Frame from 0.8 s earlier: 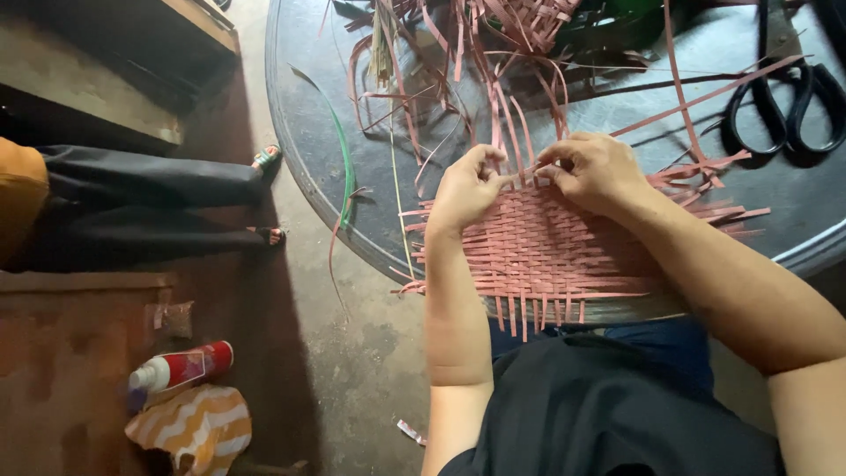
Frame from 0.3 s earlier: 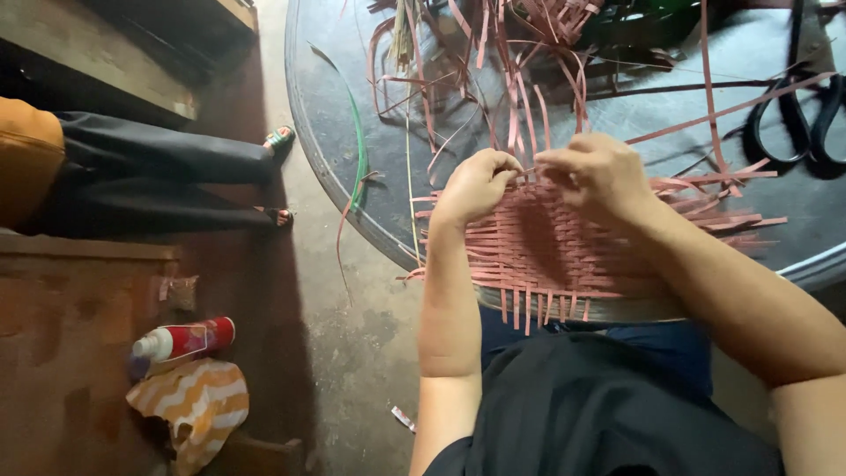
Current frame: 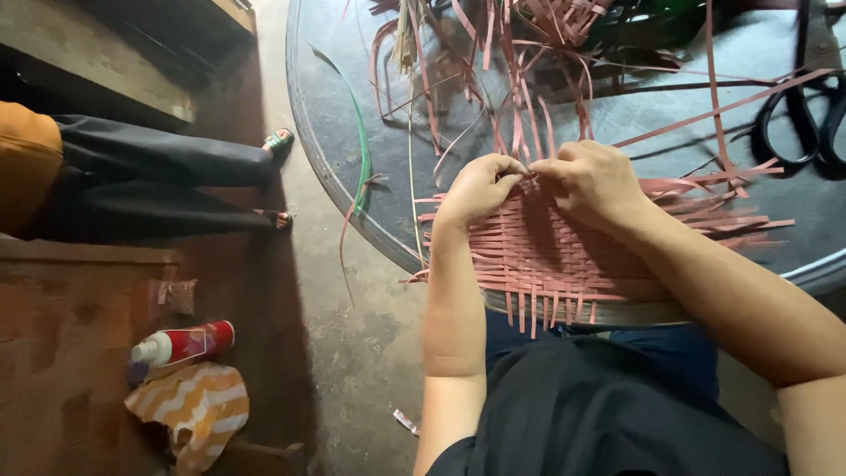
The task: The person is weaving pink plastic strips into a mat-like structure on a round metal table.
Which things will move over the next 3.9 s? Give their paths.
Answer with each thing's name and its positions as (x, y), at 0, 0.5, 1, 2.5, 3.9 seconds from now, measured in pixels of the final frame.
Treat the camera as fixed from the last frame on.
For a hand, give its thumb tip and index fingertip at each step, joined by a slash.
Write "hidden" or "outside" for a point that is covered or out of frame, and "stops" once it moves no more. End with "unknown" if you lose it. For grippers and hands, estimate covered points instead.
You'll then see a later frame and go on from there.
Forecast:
long pink plastic weaving strip: (679, 126) (672, 126) (671, 127) (664, 124) (665, 116)
left hand: (520, 178)/(528, 173) (508, 162)/(514, 158) (519, 171)/(517, 165) (505, 188)/(505, 186) (505, 182)/(504, 164)
right hand: (547, 181)/(538, 170) (545, 177)/(541, 172) (544, 174)/(542, 170) (540, 173)/(541, 173) (558, 197)/(558, 136)

